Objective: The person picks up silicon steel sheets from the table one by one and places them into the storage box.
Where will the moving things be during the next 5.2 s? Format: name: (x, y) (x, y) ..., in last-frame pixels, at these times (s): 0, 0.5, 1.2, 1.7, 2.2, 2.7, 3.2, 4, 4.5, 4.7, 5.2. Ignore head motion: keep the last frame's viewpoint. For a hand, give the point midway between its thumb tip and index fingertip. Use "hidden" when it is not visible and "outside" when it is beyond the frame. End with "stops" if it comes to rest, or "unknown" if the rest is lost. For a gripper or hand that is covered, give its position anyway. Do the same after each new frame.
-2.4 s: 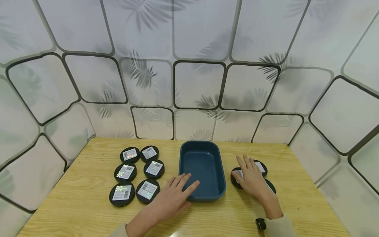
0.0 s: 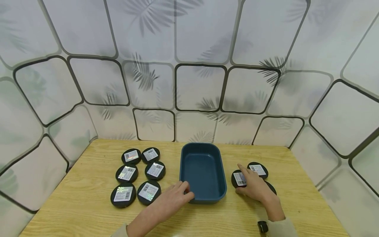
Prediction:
black round disc with white label: (240, 179) (240, 179) (239, 180) (237, 181) (237, 181) (237, 176) (237, 174) stops

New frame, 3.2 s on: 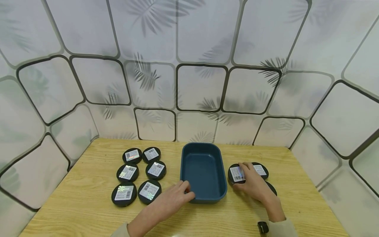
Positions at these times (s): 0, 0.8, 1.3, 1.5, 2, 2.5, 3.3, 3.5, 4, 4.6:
black round disc with white label: (237, 174) (238, 172) (237, 172) (237, 172) (238, 173) (237, 173) (229, 175) (228, 175) (224, 175) (217, 176)
right hand: (235, 173) (236, 172) (236, 171) (236, 172) (236, 172) (235, 172) (227, 174) (226, 175) (221, 175) (215, 176)

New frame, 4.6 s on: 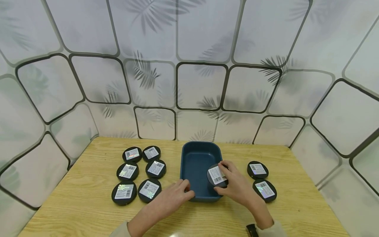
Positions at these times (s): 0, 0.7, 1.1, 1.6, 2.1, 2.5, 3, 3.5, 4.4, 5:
black round disc with white label: (217, 175) (212, 177) (209, 179) (206, 178) (203, 178) (201, 180) (198, 182) (197, 184) stops
right hand: (215, 175) (211, 177) (208, 178) (204, 177) (201, 178) (199, 180) (196, 183) stops

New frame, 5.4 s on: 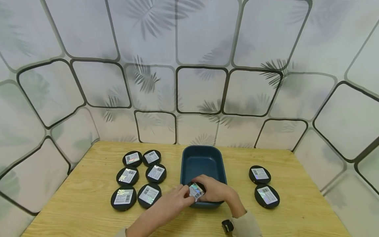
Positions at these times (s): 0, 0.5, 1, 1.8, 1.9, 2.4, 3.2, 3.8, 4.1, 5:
right hand: (193, 190) (192, 189) (192, 187) (193, 186) (193, 187) (193, 186) (194, 186) (196, 179) (199, 174) (239, 174)

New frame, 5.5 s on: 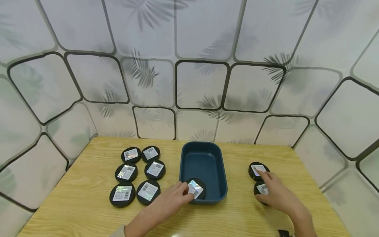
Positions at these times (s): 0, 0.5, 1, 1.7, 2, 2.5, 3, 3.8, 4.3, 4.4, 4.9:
black round disc with white label: (264, 191) (264, 191) (264, 191) (264, 191) (263, 191) (262, 190) (257, 187) (252, 180) (246, 175) (245, 173) (235, 169)
right hand: (255, 183) (260, 189) (260, 190) (258, 187) (258, 187) (259, 184) (253, 184) (247, 178) (243, 172) (242, 171) (232, 166)

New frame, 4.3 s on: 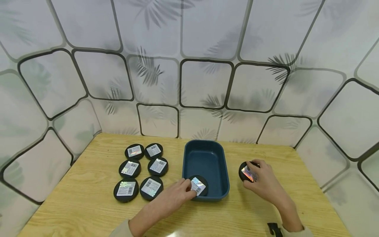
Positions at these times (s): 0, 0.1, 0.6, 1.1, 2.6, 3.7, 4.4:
black round disc with white label: (249, 172) (248, 171) (239, 167) (228, 163) (208, 165) (205, 162) (202, 161)
right hand: (245, 170) (244, 170) (235, 164) (224, 161) (204, 164) (201, 160) (198, 160)

